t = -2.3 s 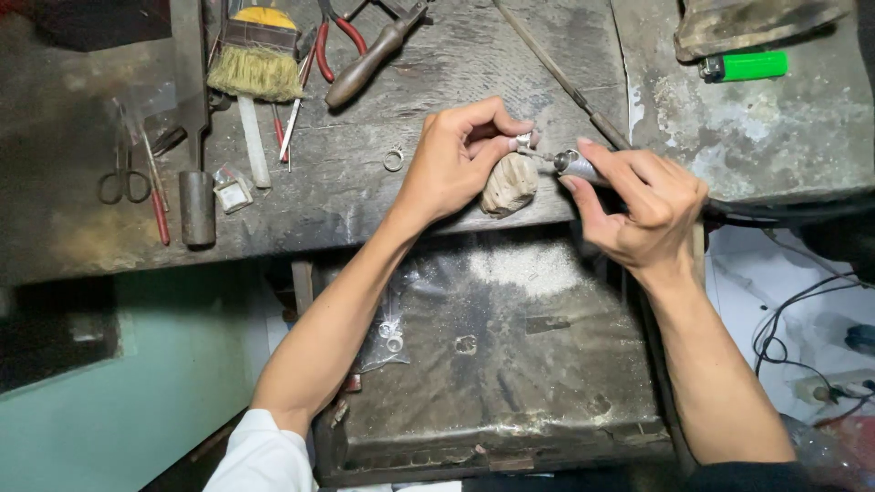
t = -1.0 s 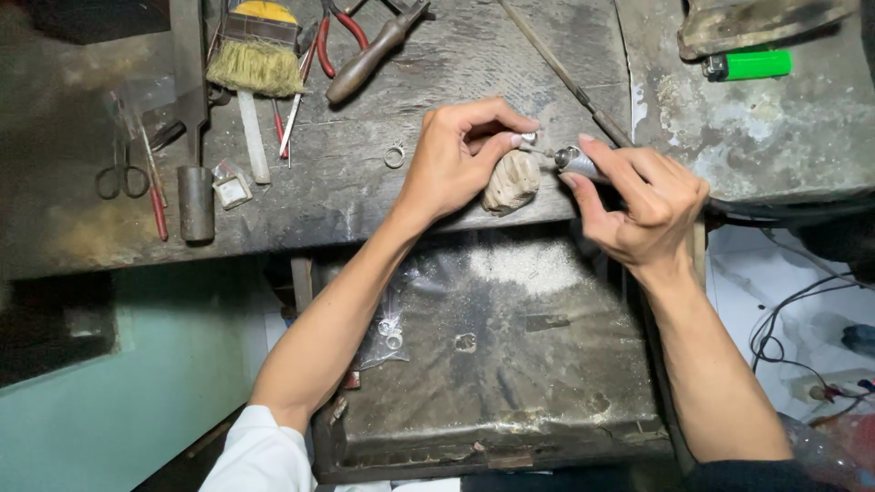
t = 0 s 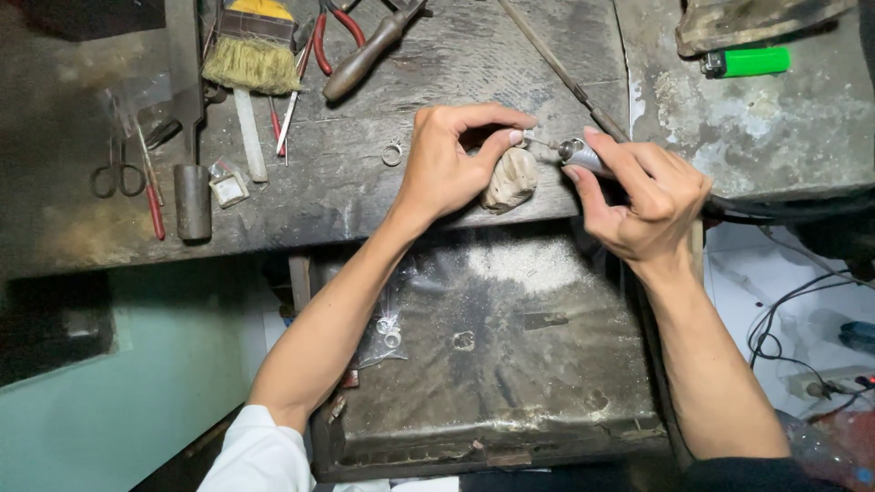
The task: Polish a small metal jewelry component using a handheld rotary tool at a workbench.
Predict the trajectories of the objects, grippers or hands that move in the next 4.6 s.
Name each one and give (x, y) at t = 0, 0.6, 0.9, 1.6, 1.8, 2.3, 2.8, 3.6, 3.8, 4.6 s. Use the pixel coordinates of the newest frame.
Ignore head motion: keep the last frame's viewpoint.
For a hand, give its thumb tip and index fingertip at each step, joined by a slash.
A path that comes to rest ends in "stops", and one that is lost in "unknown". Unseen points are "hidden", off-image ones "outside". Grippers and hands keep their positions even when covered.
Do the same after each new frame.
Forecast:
small silver ring: (528, 137) (528, 135) (528, 135) (527, 135) (528, 135) (526, 135) (526, 136) (517, 127) (505, 119) (502, 105)
silver rotary tool handpiece: (588, 159) (584, 162) (587, 158) (583, 164) (584, 161) (581, 162) (581, 164) (608, 157) stops
left hand: (519, 133)/(536, 121) (519, 130)/(534, 122) (516, 132)/(533, 124) (518, 134)/(531, 120) (519, 131)/(530, 120) (520, 133)/(521, 135) (518, 134)/(520, 138) (513, 126)/(521, 88) (500, 120)/(506, 86) (496, 108)/(500, 82)
right hand: (570, 162)/(585, 133) (570, 165)/(583, 140) (571, 163)/(585, 137) (568, 168)/(581, 142) (570, 165)/(585, 139) (566, 163)/(581, 141) (567, 165)/(580, 142) (591, 160)/(613, 133) stops

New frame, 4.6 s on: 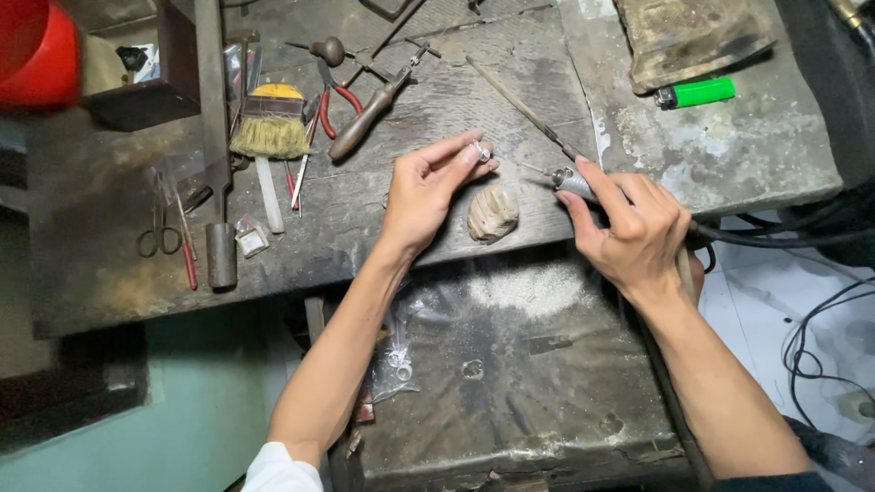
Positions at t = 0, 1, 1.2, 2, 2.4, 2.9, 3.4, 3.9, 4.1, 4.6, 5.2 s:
small silver ring: (483, 150) (488, 161) (490, 163) (505, 169) stops
silver rotary tool handpiece: (581, 186) (579, 187) (579, 187) (560, 188) stops
left hand: (476, 154)/(479, 132) (494, 176)/(477, 119) (496, 175)/(493, 145) (507, 175)/(514, 152) (508, 179)/(517, 161) (508, 179)/(518, 160) (508, 179)/(520, 161) (509, 179)/(518, 161) (509, 180)/(519, 160) (507, 180)/(519, 162) (506, 178)/(512, 162)
right hand: (566, 190)/(580, 163) (564, 191)/(579, 163) (563, 192)/(577, 162) (546, 193)/(555, 168) stops

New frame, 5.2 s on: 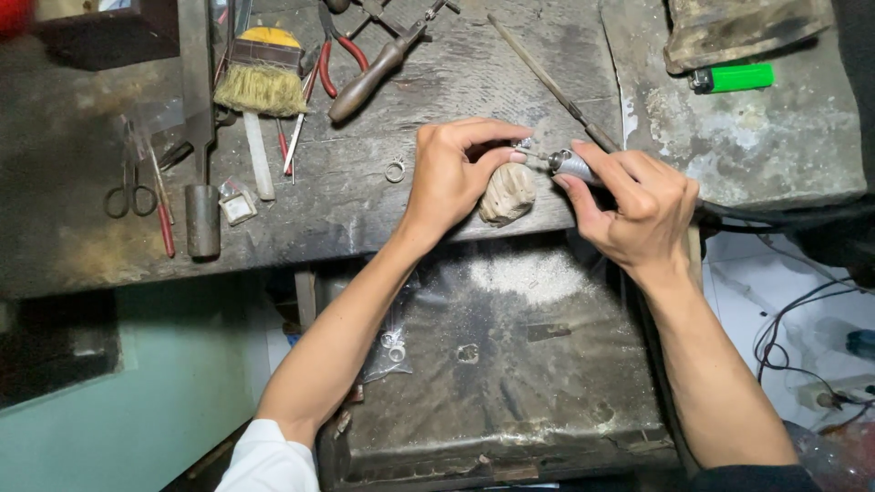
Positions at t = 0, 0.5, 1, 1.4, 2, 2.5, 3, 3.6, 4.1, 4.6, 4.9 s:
left hand: (524, 153)/(532, 136) (523, 152)/(532, 137) (523, 153)/(532, 138) (524, 154)/(533, 139) (520, 153)/(531, 137) (512, 138)/(531, 121) (500, 131)/(523, 119) (522, 150)/(528, 129) (527, 152)/(532, 134) stops
right hand: (563, 171)/(575, 147) (563, 171)/(576, 147) (561, 173)/(573, 149) (564, 172)/(574, 145) (562, 174)/(574, 147) (563, 176)/(575, 146) (572, 165)/(588, 135) (562, 169)/(572, 142) stops

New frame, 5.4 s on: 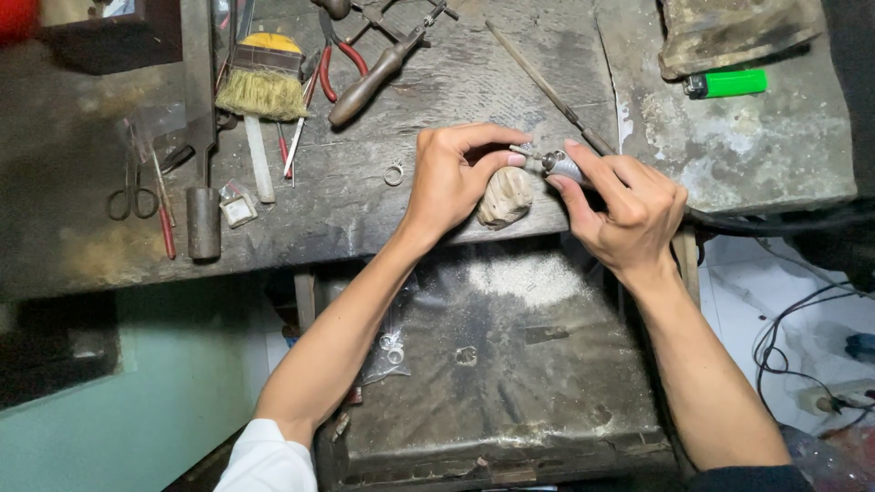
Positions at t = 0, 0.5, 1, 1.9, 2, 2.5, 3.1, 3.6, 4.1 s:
silver rotary tool handpiece: (571, 168) (571, 170) (570, 171) (570, 171) (571, 170) (570, 171) (571, 171) (592, 164) (593, 162)
left hand: (522, 156)/(529, 140) (521, 157)/(534, 134) (520, 158)/(539, 141) (521, 159)/(539, 140) (521, 158)/(539, 141) (522, 158)/(538, 142) (522, 158)/(539, 143) (521, 154)/(531, 122) (515, 155)/(515, 126)
right hand: (557, 173)/(566, 147) (558, 175)/(567, 149) (555, 175)/(564, 150) (557, 175)/(565, 149) (557, 174)/(569, 149) (557, 176)/(566, 150) (556, 176)/(566, 150) (578, 168)/(598, 139) (575, 165)/(597, 137)

